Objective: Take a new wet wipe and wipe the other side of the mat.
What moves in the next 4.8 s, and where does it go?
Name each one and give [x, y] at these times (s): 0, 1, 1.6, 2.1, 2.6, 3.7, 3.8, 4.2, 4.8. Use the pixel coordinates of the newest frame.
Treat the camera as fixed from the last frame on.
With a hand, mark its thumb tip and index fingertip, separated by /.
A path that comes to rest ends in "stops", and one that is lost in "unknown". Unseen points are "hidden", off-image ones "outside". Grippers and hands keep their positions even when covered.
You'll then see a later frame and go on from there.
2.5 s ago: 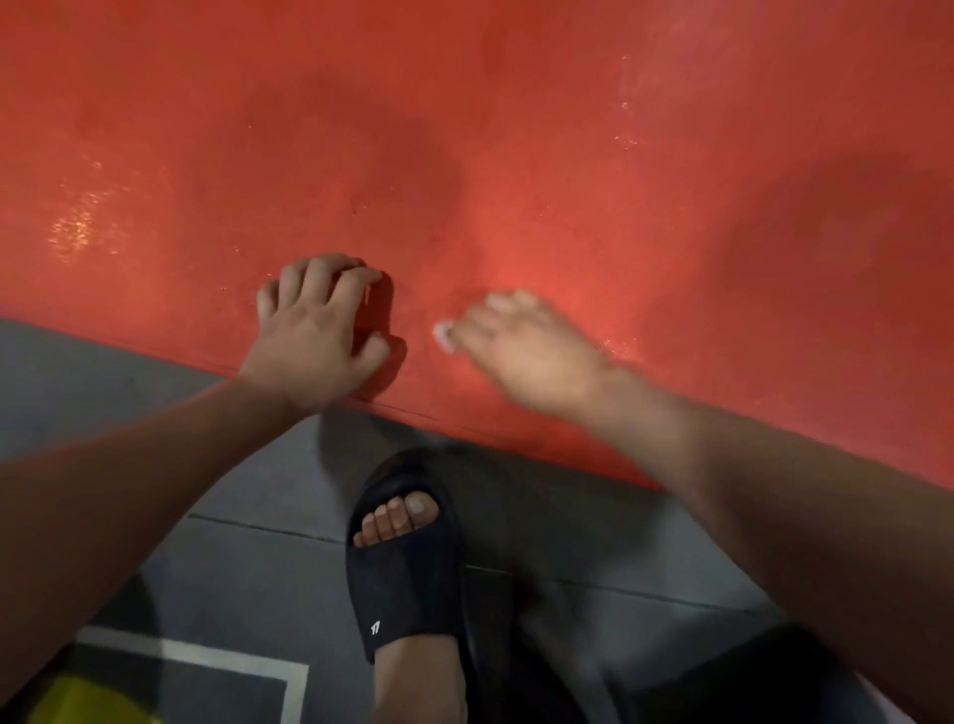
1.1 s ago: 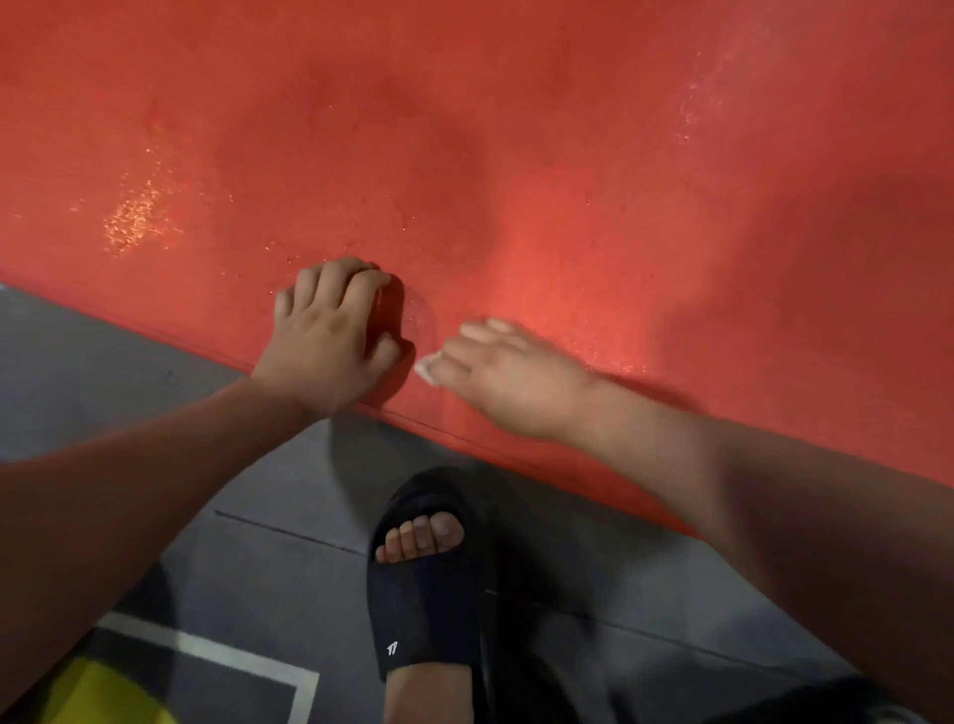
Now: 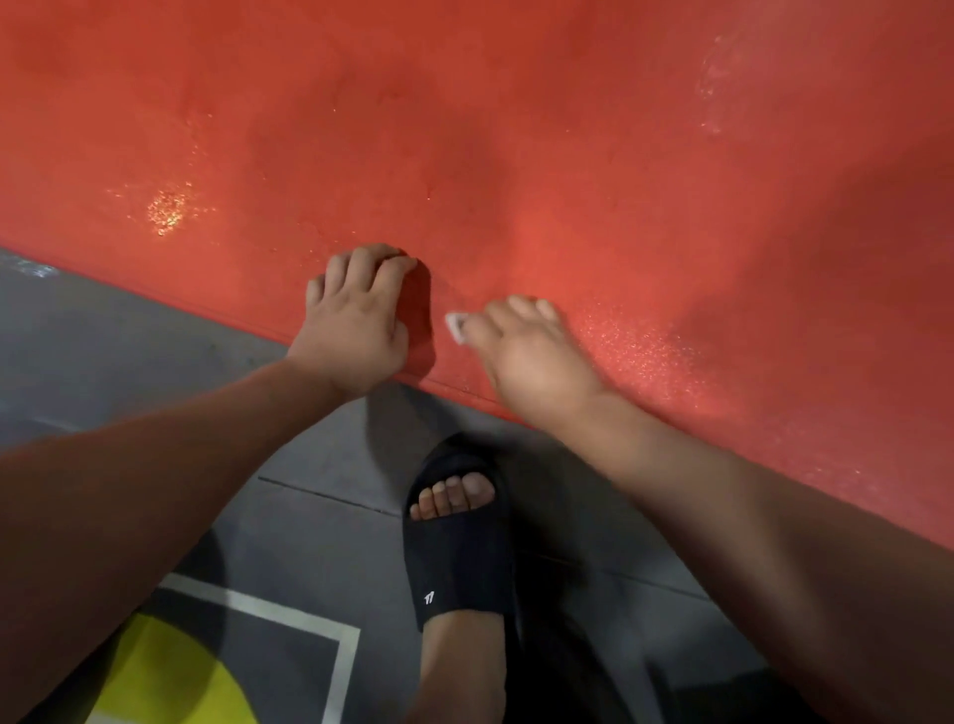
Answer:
white wet wipe: [456, 325] [657, 371] [677, 319] [705, 321] [786, 241] [785, 181] [681, 207] [812, 184] [720, 179]
left hand: [394, 328]/[406, 267] [481, 359]/[488, 297] [506, 336]/[505, 297] [530, 307]/[532, 277] [520, 284]/[526, 258] [530, 262]/[532, 206] [534, 264]/[536, 194] stops
right hand: [496, 350]/[469, 325] [666, 396]/[666, 391] [712, 317]/[699, 318] [716, 339]/[714, 314] [789, 257]/[769, 254] [760, 211]/[772, 190] [674, 250]/[677, 216] [784, 217]/[787, 199] [716, 208]/[718, 173]

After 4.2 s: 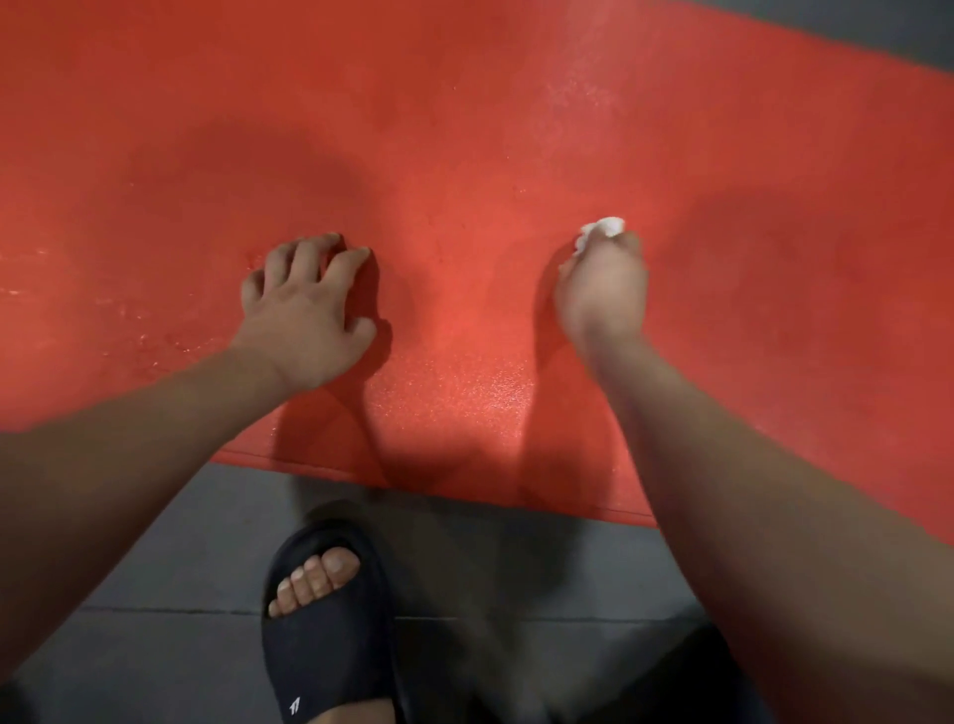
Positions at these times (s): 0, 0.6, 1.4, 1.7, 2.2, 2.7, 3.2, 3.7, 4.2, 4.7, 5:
white wet wipe: [599, 231] [523, 233] [487, 217] [430, 245] [393, 245] [398, 225] [409, 271] [445, 327] [494, 342] [569, 200] [598, 157]
left hand: [369, 324]/[362, 253] [367, 324]/[358, 256] [365, 322]/[357, 255] [363, 319]/[358, 254] [358, 319]/[355, 253] [361, 320]/[354, 253] [361, 324]/[358, 250] [367, 346]/[356, 263] [377, 356]/[360, 291] [426, 248]/[420, 202] [431, 158]/[423, 120]
right hand: [583, 261]/[586, 244] [523, 259]/[522, 227] [491, 241]/[483, 240] [448, 277]/[431, 253] [414, 273]/[404, 250] [422, 254]/[404, 225] [436, 301]/[414, 256] [478, 371]/[452, 323] [522, 384]/[501, 336] [584, 231]/[577, 199] [592, 174]/[599, 158]

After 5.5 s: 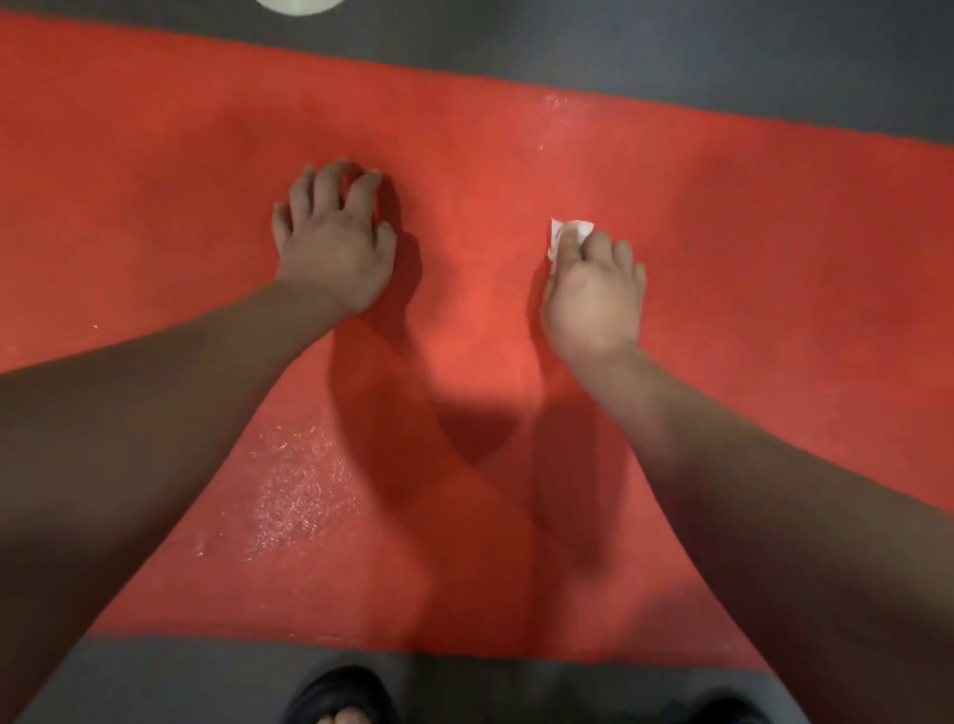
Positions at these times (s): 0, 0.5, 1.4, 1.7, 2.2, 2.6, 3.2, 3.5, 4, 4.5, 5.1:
white wet wipe: [568, 236] [543, 207] [547, 141] [475, 177] [502, 109] [473, 115] [415, 78] [435, 106] [562, 84] [556, 127] [459, 195]
left hand: [385, 228]/[372, 175] [388, 207]/[380, 170] stops
right hand: [567, 274]/[582, 235] [541, 239]/[557, 203] [549, 170]/[559, 131] [496, 200]/[474, 162] [518, 134]/[512, 99] [497, 139]/[486, 98] [432, 93]/[427, 58] [459, 132]/[439, 92] [563, 112]/[572, 89] [562, 156]/[561, 117] [504, 229]/[510, 206]

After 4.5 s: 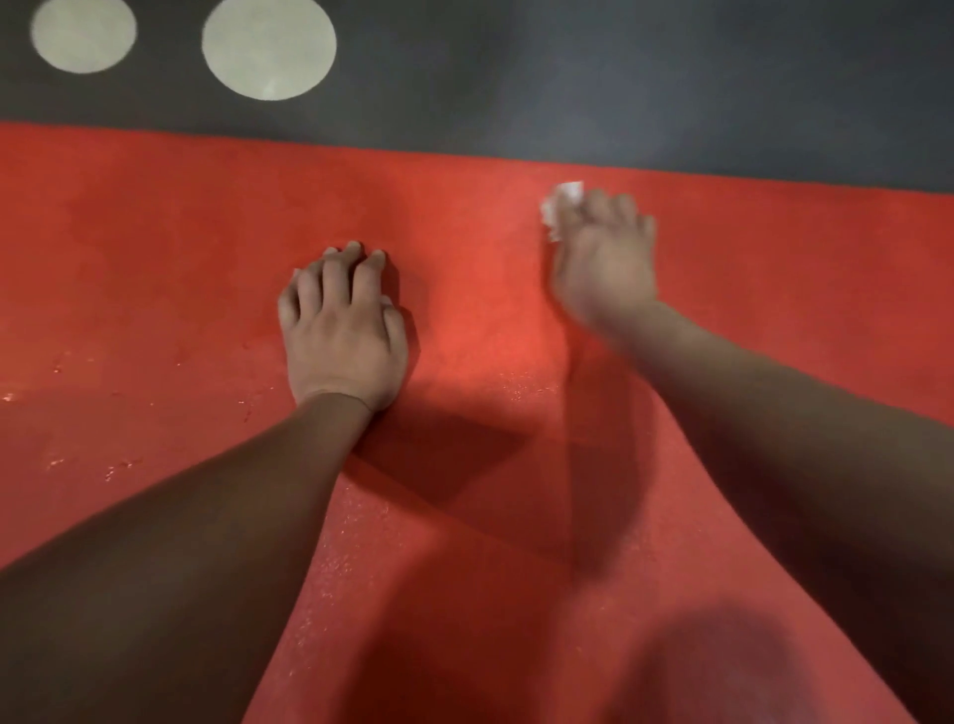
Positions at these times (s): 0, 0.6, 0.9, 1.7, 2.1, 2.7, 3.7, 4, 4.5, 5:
white wet wipe: [560, 206] [461, 287] [461, 287] [504, 299] [504, 300] [328, 182] [366, 138] [233, 134] [233, 166] [259, 201]
left hand: [378, 303]/[365, 256] [381, 305]/[369, 259] [386, 301]/[373, 262] [494, 310]/[500, 292] [484, 311]/[503, 302] [324, 175]/[296, 193] [363, 164]/[362, 146] [231, 130]/[204, 154] [232, 163]/[211, 190] [262, 202]/[238, 216]
right hand: [569, 238]/[564, 195] [515, 328]/[519, 299] [525, 351]/[534, 334] [531, 344]/[543, 332] stops

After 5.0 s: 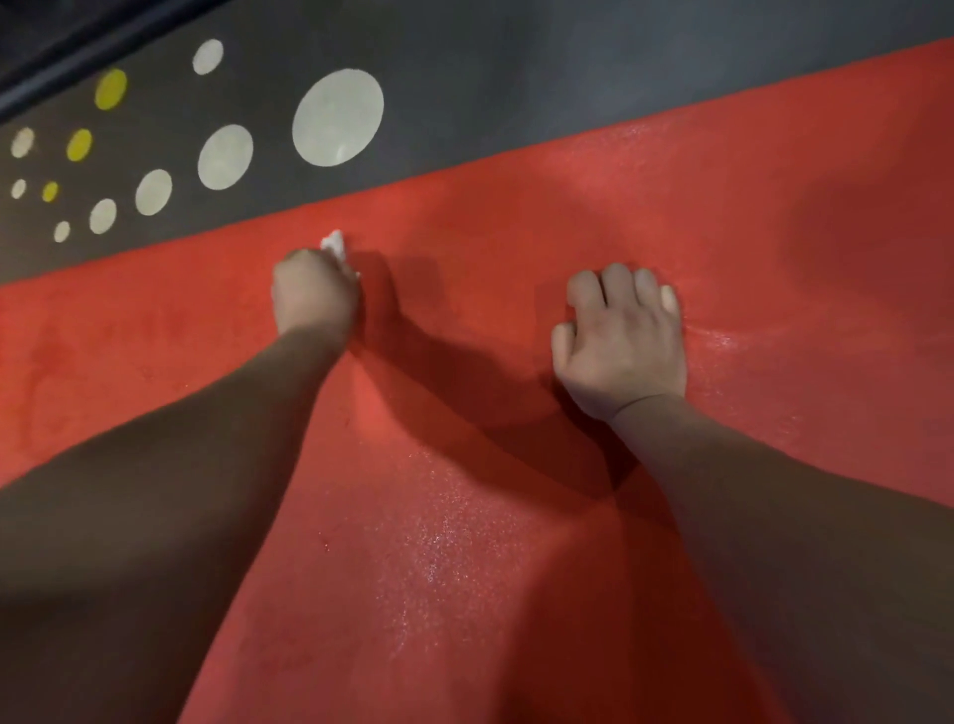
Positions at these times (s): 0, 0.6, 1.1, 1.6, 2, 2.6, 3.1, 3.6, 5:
white wet wipe: [335, 246] [325, 271] [324, 302] [421, 358] [464, 371] [480, 449] [452, 492] [452, 492] [360, 475]
left hand: [333, 246]/[323, 262] [326, 283]/[311, 275] [330, 321]/[316, 312] [426, 397]/[428, 355] [458, 403]/[465, 364] [485, 483]/[484, 444] outside/[349, 681] outside/[204, 701] [310, 679]/[265, 585]
right hand: [578, 320]/[592, 305] [575, 321]/[590, 305] [574, 320]/[589, 304] [575, 324]/[590, 305] [577, 374]/[593, 341] [656, 611]/[619, 569] outside outside [376, 496]/[356, 476]

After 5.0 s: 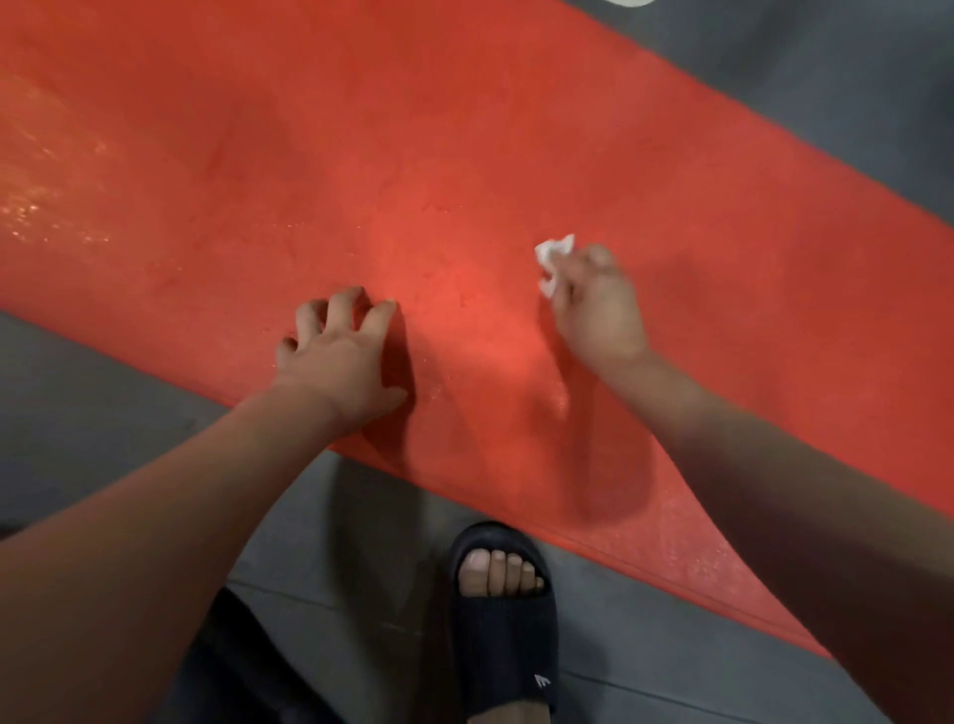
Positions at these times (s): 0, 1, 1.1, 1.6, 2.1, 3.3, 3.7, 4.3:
white wet wipe: [553, 258] [595, 206] [548, 265] [591, 306] [600, 342] [567, 527] [559, 480] [479, 501]
left hand: [409, 398]/[391, 302] [459, 417]/[459, 308] [461, 416]/[460, 308] [461, 421]/[458, 313] [460, 421]/[455, 311] [497, 502]/[507, 434] [486, 490]/[488, 427] [420, 478]/[408, 416]
right hand: [561, 281]/[542, 259] [595, 232]/[586, 217] [558, 286]/[545, 263] [599, 312]/[583, 319] [606, 356]/[601, 344] [569, 542]/[558, 525] [568, 501]/[551, 488] [502, 522]/[484, 512]

